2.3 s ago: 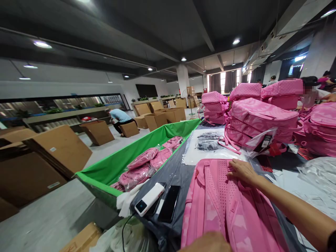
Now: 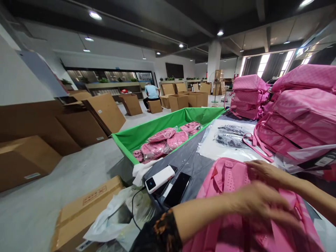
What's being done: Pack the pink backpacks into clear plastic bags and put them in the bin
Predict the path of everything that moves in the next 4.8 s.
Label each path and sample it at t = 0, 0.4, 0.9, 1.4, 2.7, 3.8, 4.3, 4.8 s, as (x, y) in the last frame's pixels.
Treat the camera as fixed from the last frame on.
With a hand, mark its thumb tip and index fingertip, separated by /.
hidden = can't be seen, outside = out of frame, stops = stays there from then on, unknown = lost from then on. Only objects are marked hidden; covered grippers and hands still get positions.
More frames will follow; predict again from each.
pink backpack: (249, 220) (245, 243) outside (244, 233) (245, 228) (236, 248) (232, 205) (228, 200)
right hand: (252, 168)/(245, 165) (262, 193)/(266, 182) (255, 195)/(260, 196) (255, 178)/(258, 176) (246, 215)/(238, 205) (251, 202)/(242, 189) (232, 152)/(233, 154) (224, 157)/(226, 157)

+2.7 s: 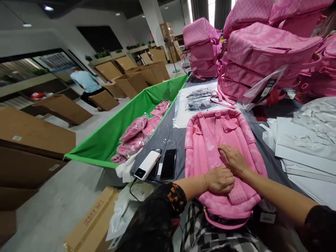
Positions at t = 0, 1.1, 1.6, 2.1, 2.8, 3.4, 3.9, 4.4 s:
pink backpack: (223, 157) (220, 171) (212, 149) (209, 147) (213, 143) (223, 172) stops
clear plastic bag: (202, 102) (202, 102) (202, 102) (199, 102) (196, 107) (191, 115) (196, 140) (187, 149)
left hand: (235, 188)/(229, 186) (229, 173)/(224, 157) (229, 152)/(224, 133) (221, 149)/(224, 137) (226, 147)/(223, 134) (203, 135)/(212, 140) (186, 169)/(186, 180) (162, 181)/(167, 173)
right hand: (222, 150)/(216, 147) (223, 141)/(216, 135) (202, 111)/(204, 113) (199, 119)/(201, 118) unknown

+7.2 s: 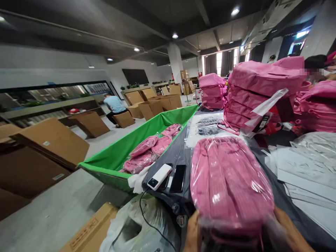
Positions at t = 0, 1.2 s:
pink backpack: (228, 178) (226, 169)
left hand: (202, 204)/(205, 203) outside
right hand: (261, 202)/(258, 199) (297, 249)/(290, 250)

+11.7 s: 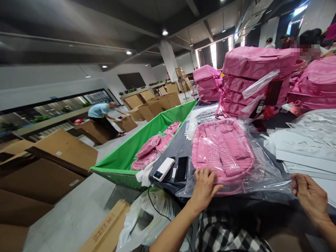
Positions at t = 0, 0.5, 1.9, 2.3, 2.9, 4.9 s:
left hand: (221, 184)/(216, 179) (217, 175)/(216, 178) unknown
right hand: (295, 172)/(290, 177) (296, 173)/(293, 178) outside outside (237, 165)/(238, 159) outside

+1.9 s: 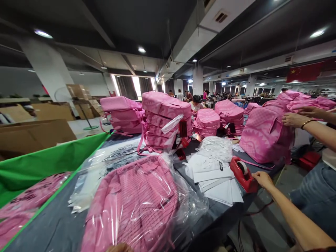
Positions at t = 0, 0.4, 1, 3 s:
right hand: (253, 174)/(256, 179) (246, 190)/(250, 200) (159, 219)/(160, 209) (242, 184)/(250, 194)

